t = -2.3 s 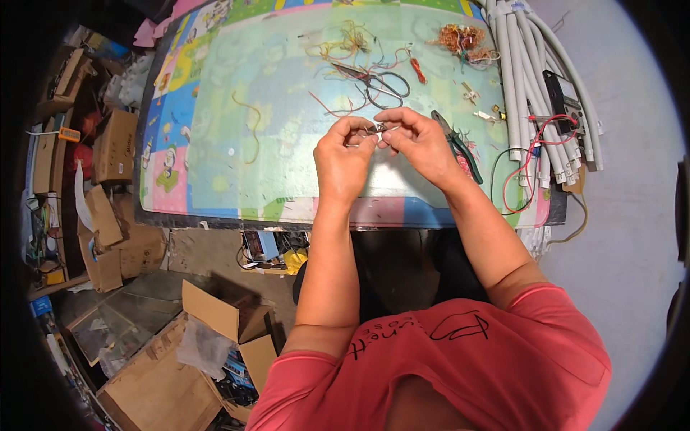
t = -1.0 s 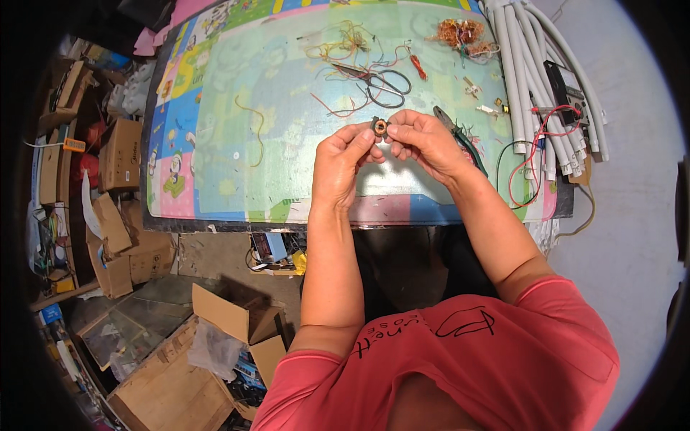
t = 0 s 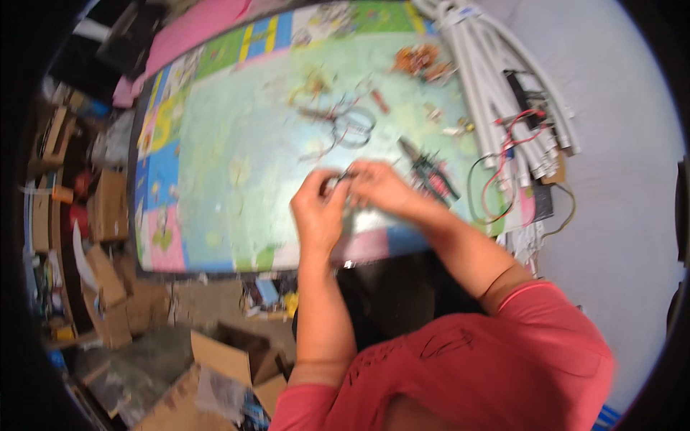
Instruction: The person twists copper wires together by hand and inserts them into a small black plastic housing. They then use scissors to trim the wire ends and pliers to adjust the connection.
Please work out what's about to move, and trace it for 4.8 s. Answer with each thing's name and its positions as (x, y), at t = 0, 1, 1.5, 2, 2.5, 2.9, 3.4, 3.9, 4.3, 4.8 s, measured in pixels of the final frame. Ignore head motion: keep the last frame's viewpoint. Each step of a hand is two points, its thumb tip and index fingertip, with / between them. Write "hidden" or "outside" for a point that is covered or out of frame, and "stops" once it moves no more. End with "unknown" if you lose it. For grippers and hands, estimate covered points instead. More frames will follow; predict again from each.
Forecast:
left hand: (347, 181)/(340, 176) (339, 183)/(338, 193) (344, 175)/(339, 170) (346, 176)/(341, 173) (345, 177)/(340, 174) (348, 177)/(344, 172) (348, 176)/(347, 177) (350, 179)/(348, 189) (344, 177)/(343, 186) (327, 169)/(331, 172)
right hand: (351, 187)/(347, 180) (350, 196)/(353, 191) (356, 179)/(356, 174) (357, 176)/(362, 171) (357, 177)/(346, 158) (360, 167)/(352, 162) (358, 171)/(348, 167) (357, 171)/(357, 164) (355, 171)/(356, 163) (373, 168)/(374, 163)

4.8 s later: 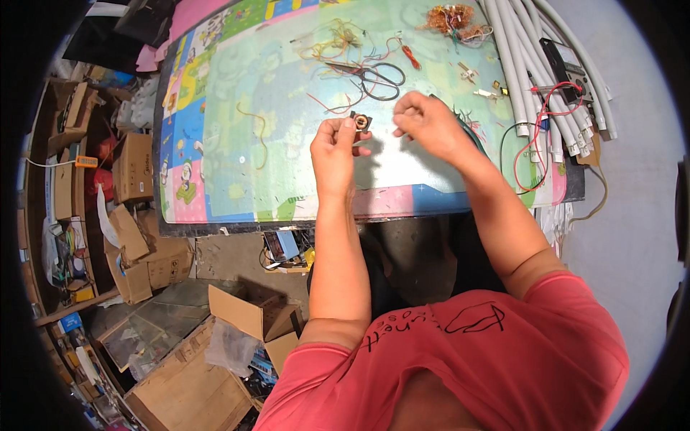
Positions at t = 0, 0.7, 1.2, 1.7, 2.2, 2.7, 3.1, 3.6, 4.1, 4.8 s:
small black plastic part with copper coil: (361, 122) (363, 129) (363, 126) (360, 127) (349, 124) (335, 122) (318, 117) (312, 131) (313, 134) (321, 138)
large black scissors: (363, 72) (363, 72) (363, 72) (363, 72) (363, 72) (377, 76) (393, 88) (362, 164) (367, 168) (370, 161)
green-handled pliers: (464, 124) (452, 120) (455, 121) (449, 125) (462, 123) stops
left hand: (350, 119)/(354, 123) (347, 117)/(358, 124) (360, 128)/(358, 118) (359, 124)/(363, 123) (350, 124)/(354, 126) (339, 124)/(340, 119) (316, 123)/(318, 114) (304, 129)/(306, 123) (304, 132)/(302, 128) (312, 131)/(315, 131)
right hand: (399, 121)/(401, 116) (456, 151)/(475, 123) (458, 142)/(477, 121) (451, 140)/(464, 134) (415, 93)/(416, 87) (399, 85)/(401, 80) (404, 94)/(405, 113) (377, 167)/(395, 191) (381, 167)/(405, 195) (381, 170)/(396, 178)

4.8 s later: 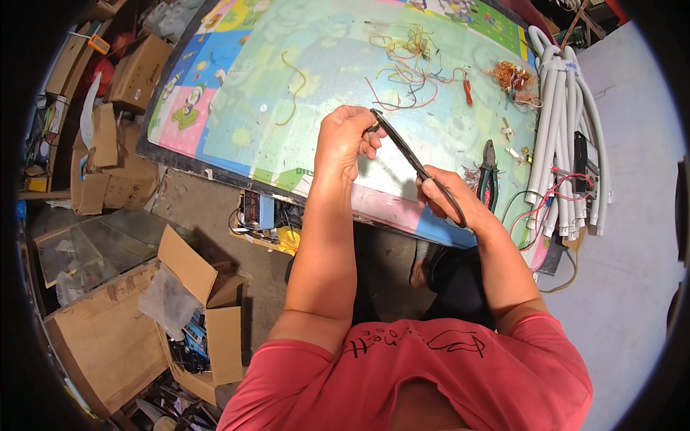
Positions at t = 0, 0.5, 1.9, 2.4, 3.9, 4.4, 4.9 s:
small black plastic part with copper coil: (374, 125) (384, 129) (390, 128) (414, 141) (359, 106) (382, 121) (382, 129)
large black scissors: (418, 168) (418, 165) (442, 143) (462, 125) (413, 159) (419, 153) (419, 156)
left hand: (370, 114)/(371, 115) (383, 119)/(381, 118) (391, 132)/(391, 115) (416, 145)/(408, 131) (363, 110)/(348, 101) (382, 126)/(372, 107) (382, 132)/(375, 117)
right hand: (423, 181)/(425, 193) (409, 174)/(422, 195) (420, 157)/(436, 160) (427, 142)/(438, 145) (404, 180)/(418, 195) (403, 162)/(411, 189) (399, 165)/(408, 195)

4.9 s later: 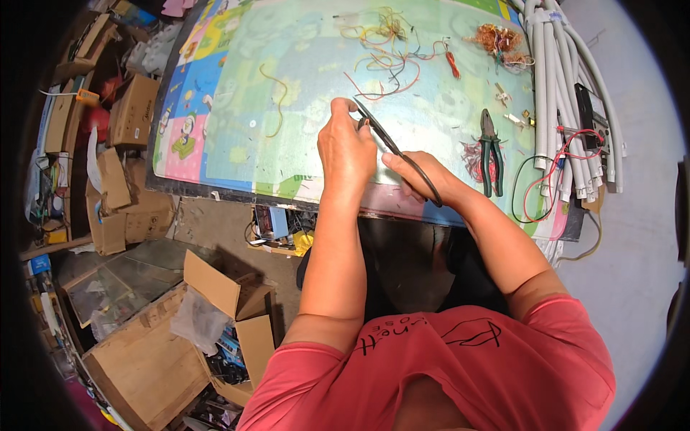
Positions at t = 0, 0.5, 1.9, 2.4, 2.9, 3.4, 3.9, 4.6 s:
small black plastic part with copper coil: (362, 123) (363, 123) (402, 131) (410, 126) (410, 131) (416, 116) (364, 100) (358, 99)
large black scissors: (392, 145) (392, 146) (431, 103) (441, 101) (440, 105) (457, 97) (421, 122) (402, 144)
left hand: (362, 126)/(352, 112) (364, 125)/(352, 116) (397, 131)/(389, 118) (395, 130)/(396, 122) (397, 129)/(398, 124) (412, 126)/(409, 111) (366, 109)/(361, 101) (356, 107)/(351, 102)
right hand: (386, 155)/(404, 183) (387, 154)/(402, 192) (411, 130)/(415, 124) (416, 123)/(429, 128) (413, 134)/(427, 129) (425, 121)/(435, 121) (407, 140)/(430, 141) (387, 156)/(413, 157)

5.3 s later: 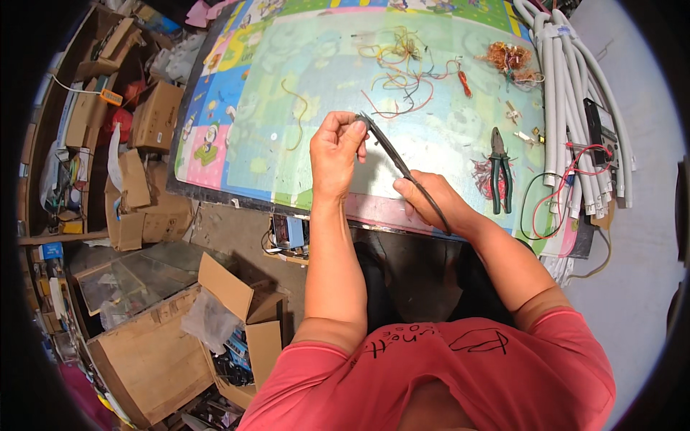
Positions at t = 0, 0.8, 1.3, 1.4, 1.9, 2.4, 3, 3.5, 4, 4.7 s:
small black plastic part with copper coil: (362, 125) (370, 126) (368, 126) (359, 124) (376, 132) (379, 139) (352, 130) (365, 136) (370, 140) (408, 149)
large black scissors: (402, 167) (412, 162) (415, 166) (412, 169) (412, 163) (415, 160) (410, 176) (409, 174) (409, 173) (437, 123)
left hand: (363, 122)/(361, 122) (370, 130)/(365, 124) (364, 127)/(362, 123) (358, 125)/(357, 121) (374, 132)/(371, 136) (379, 140)/(375, 138) (353, 134)/(354, 125) (367, 138)/(369, 131) (370, 142)/(372, 137) (407, 157)/(406, 143)
right hand: (398, 184)/(414, 204) (409, 173)/(419, 199) (410, 176)/(420, 202) (409, 180)/(421, 206) (406, 174)/(419, 193) (406, 169)/(421, 202) (406, 189)/(422, 206) (404, 186)/(418, 201) (399, 178)/(417, 211) (415, 154)/(426, 150)

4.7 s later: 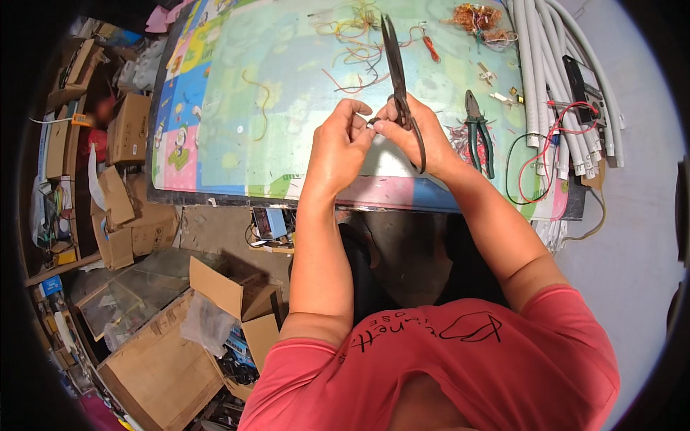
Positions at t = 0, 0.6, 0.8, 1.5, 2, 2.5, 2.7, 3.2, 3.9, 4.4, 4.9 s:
small black plastic part with copper coil: (372, 123) (379, 125) (380, 127) (382, 123) (383, 124) (390, 125) (374, 118) (377, 120) (380, 112) (330, 101) (314, 103)
large black scissors: (400, 92) (402, 93) (403, 95) (402, 91) (405, 92) (406, 96) (406, 93) (399, 96) (395, 90) (389, 100) (366, 121)
small black plastic fragment: hidden hidden hidden (364, 120) (346, 115) (328, 110) (328, 110) (328, 110) (328, 110) hidden hidden
left hand: (371, 131)/(369, 117) (372, 128)/(372, 121) (370, 124)/(369, 123) (359, 120)/(359, 128) (371, 129)/(374, 114) (384, 128)/(385, 122) (370, 121)/(371, 119) (375, 125)/(375, 119) (376, 118)/(376, 112) (325, 107)/(331, 99) (305, 108)/(312, 105)
right hand: (380, 126)/(391, 121) (383, 117)/(393, 121) (384, 116)/(392, 122) (387, 113)/(395, 117) (388, 111)/(395, 120) (391, 112)/(389, 122) (390, 113)/(395, 125) (381, 120)/(393, 115) (386, 118)/(398, 111) (377, 128)/(403, 123) (367, 148)/(392, 125)

